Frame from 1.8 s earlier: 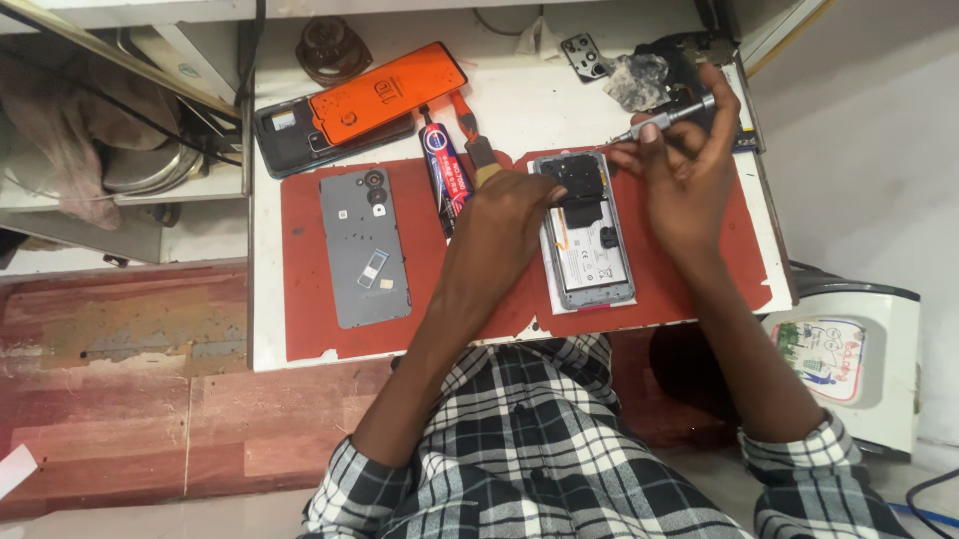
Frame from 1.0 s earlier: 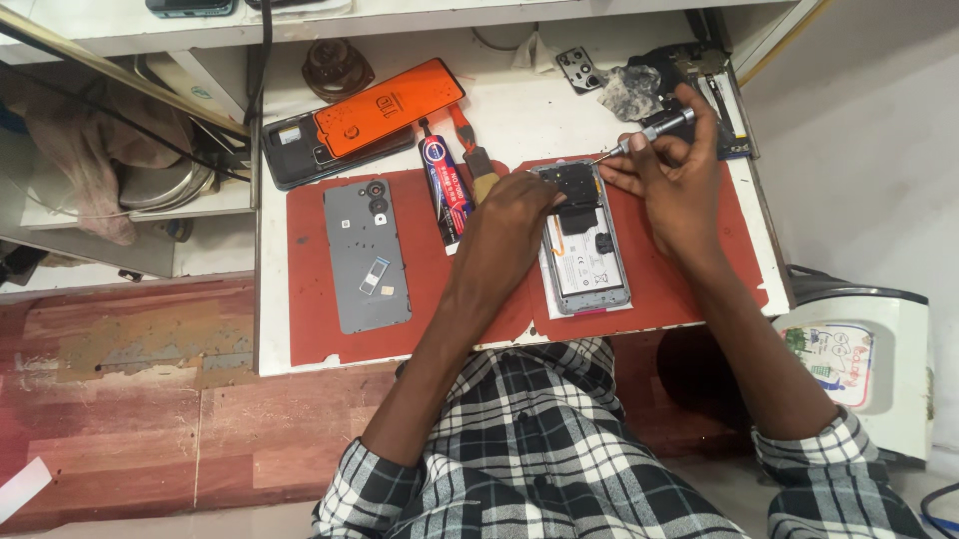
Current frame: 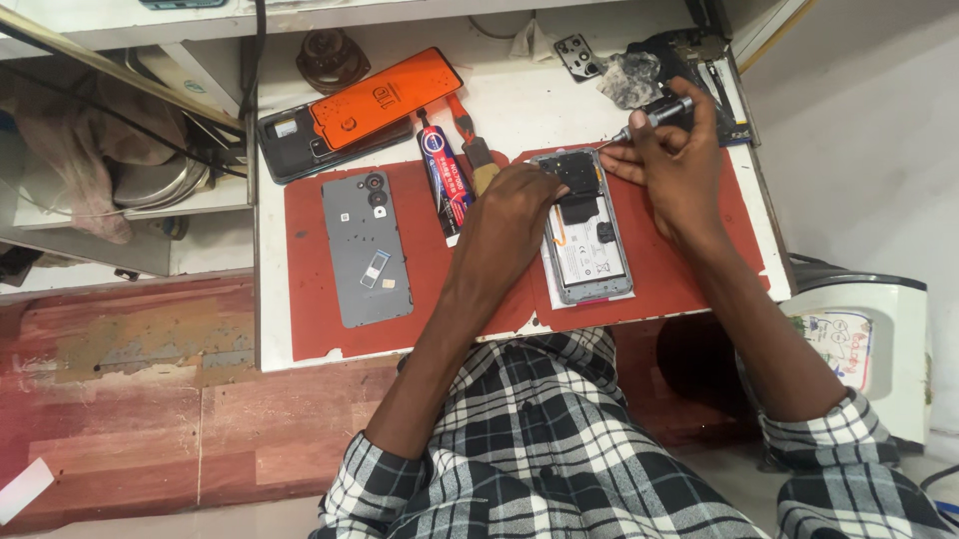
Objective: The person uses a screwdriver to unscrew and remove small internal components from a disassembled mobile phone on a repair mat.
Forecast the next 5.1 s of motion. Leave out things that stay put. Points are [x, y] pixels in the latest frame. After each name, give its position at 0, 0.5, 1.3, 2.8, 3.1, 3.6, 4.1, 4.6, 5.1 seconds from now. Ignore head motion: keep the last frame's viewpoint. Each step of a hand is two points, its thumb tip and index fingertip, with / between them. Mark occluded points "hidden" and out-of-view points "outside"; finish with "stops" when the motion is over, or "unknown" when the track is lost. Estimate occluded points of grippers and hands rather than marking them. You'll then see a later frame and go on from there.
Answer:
silver precision screwdriver: [646, 123] [645, 122] [643, 116] [616, 113] [617, 111] [614, 113] [609, 114] stops
right hand: [637, 115]/[673, 84] [635, 116]/[671, 82] [625, 122]/[684, 65] [614, 125]/[615, 79] [626, 121]/[616, 72] [611, 126]/[596, 74] [615, 122]/[599, 70] [623, 120]/[591, 84] [606, 127]/[597, 79]

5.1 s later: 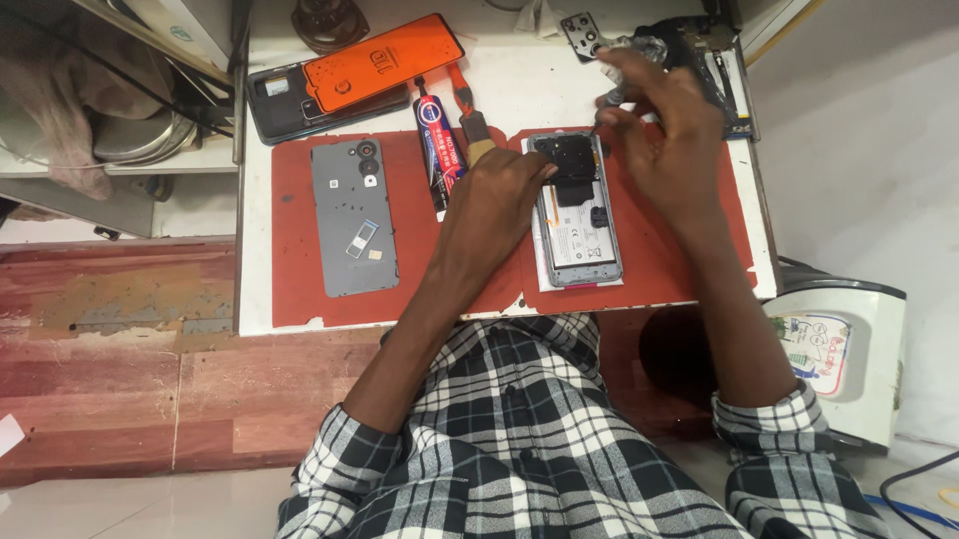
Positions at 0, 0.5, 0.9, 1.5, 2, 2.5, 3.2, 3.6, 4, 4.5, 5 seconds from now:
silver precision screwdriver: [611, 99] [624, 93] [615, 126] [609, 128] [673, 99] [653, 105] [650, 105] [653, 105] [663, 105] [662, 104] [655, 104]
left hand: [552, 173]/[539, 172] [546, 172]/[539, 167] [544, 169]/[542, 160] [543, 171]/[544, 161] [548, 173]/[542, 167] [550, 174]/[543, 169] [557, 181]/[570, 170] [568, 178]/[603, 152] [563, 178]/[596, 141] [579, 159]/[595, 141] [588, 154]/[591, 142]
right hand: [611, 107]/[606, 55] [615, 109]/[633, 36] [601, 133]/[671, 70] [591, 138]/[659, 74] [659, 96]/[732, 38] [635, 105]/[698, 50] [631, 108]/[695, 50] [633, 112]/[699, 52] [645, 106]/[718, 48] [646, 106]/[717, 50] [637, 108]/[715, 50]

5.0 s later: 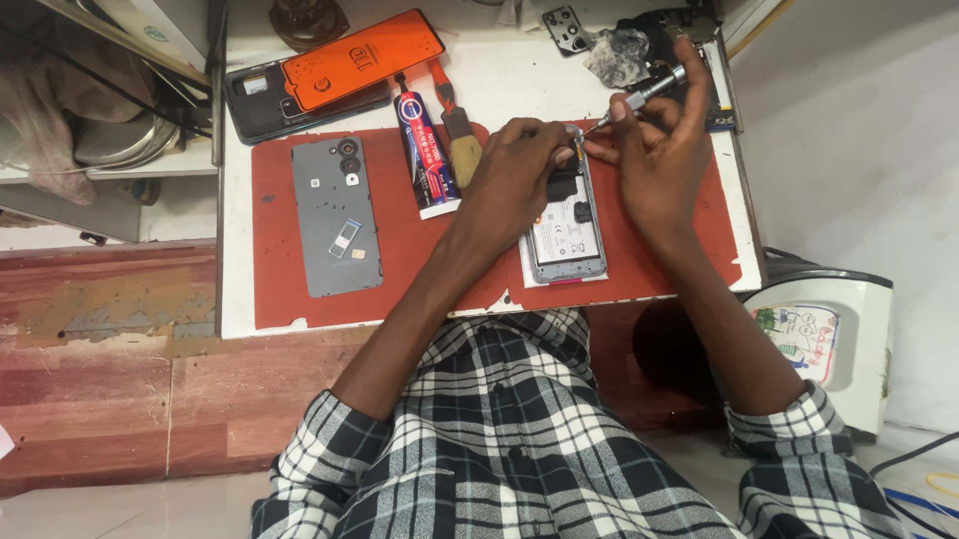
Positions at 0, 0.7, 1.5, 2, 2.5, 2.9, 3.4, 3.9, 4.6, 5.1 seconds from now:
silver precision screwdriver: [634, 99] [633, 101] [633, 100] [606, 105] [594, 107] [593, 106] [606, 106] [626, 98] [608, 104] [597, 108]
left hand: [568, 151]/[571, 138] [553, 167]/[576, 132] [545, 186]/[573, 147] [543, 183]/[569, 154] stops
right hand: [616, 104]/[692, 44] [613, 105]/[683, 45] [615, 103]/[684, 43] [604, 116]/[618, 54] [587, 116]/[588, 65] [587, 117]/[591, 60] [601, 113]/[626, 48] [624, 105]/[668, 44] [621, 112]/[633, 52] [597, 114]/[605, 49]

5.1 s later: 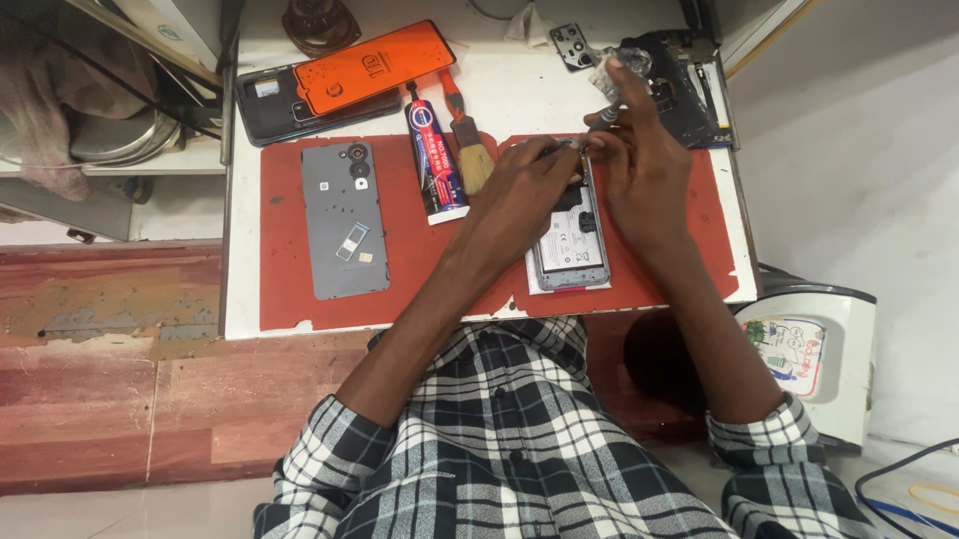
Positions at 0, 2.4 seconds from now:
silver precision screwdriver: [607, 118] [581, 118]
left hand: [547, 186]/[574, 152] [597, 135]/[594, 135]
right hand: [605, 125]/[617, 63] outside

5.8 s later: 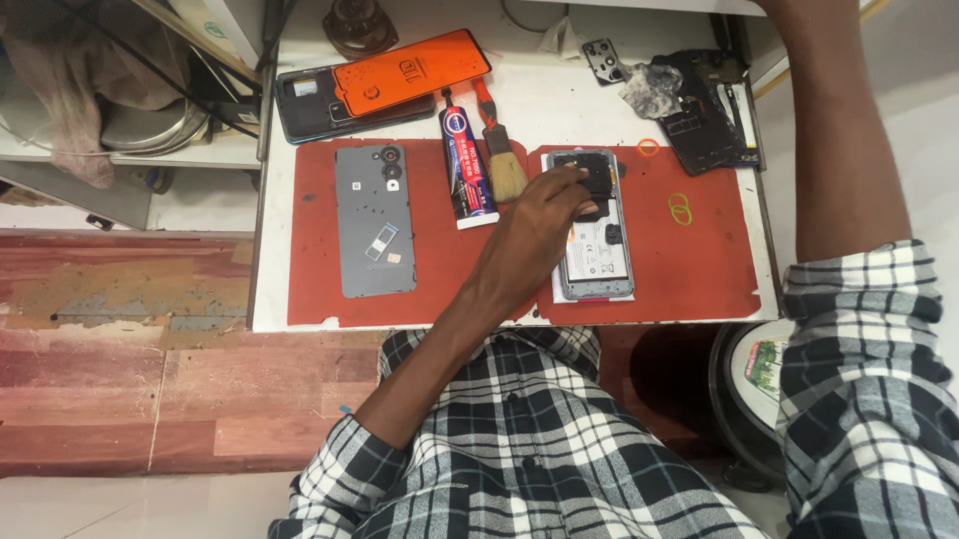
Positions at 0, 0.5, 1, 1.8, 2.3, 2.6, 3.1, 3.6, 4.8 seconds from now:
silver precision screwdriver: hidden [681, 132] [657, 172] [652, 174] [701, 159] [678, 168] [688, 213] [702, 256] [698, 274]
left hand: [585, 210]/[586, 199] [582, 201]/[580, 188] [583, 202]/[582, 189] [579, 202]/[581, 188] [579, 212]/[587, 203] [572, 220]/[583, 216] [557, 280]/[566, 270] [564, 293]/[571, 283] [589, 315]/[597, 304]

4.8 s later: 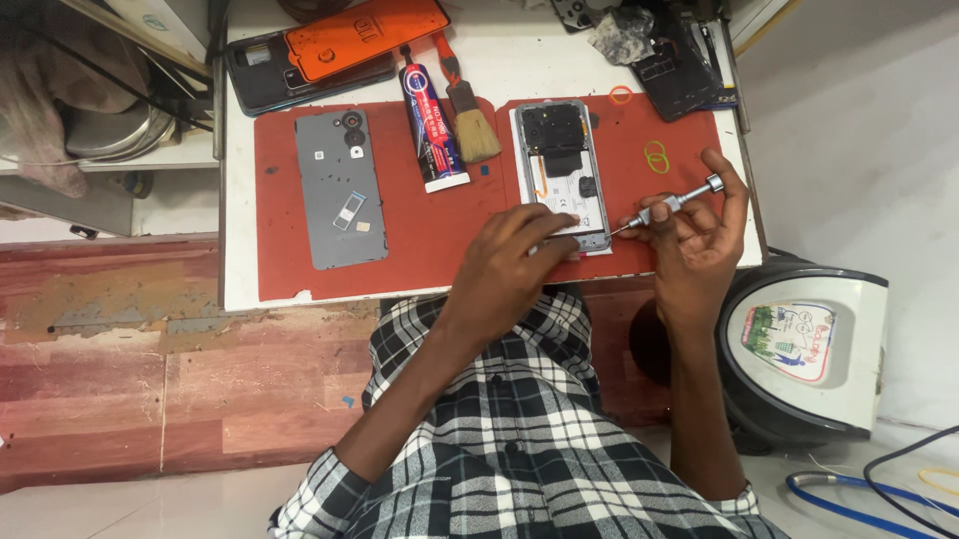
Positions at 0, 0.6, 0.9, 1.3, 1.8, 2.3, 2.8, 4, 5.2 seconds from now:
silver precision screwdriver: [670, 205] [666, 206] [662, 206] [661, 211] [653, 210] [655, 215] [626, 225] [620, 218] [621, 216]
left hand: [562, 257]/[568, 245] [567, 254]/[575, 240] [570, 255]/[577, 244] [568, 256]/[580, 235] [573, 254]/[578, 236] [563, 258]/[581, 238] [548, 236]/[561, 233] [553, 232]/[564, 225] [543, 210]/[551, 204]
right hand: [657, 201]/[708, 155] [653, 202]/[710, 155] [652, 202]/[706, 156] [652, 208]/[707, 162] [648, 211]/[702, 161] [651, 218]/[704, 166] [635, 233]/[642, 183] [623, 224]/[632, 176] [629, 226]/[629, 177]

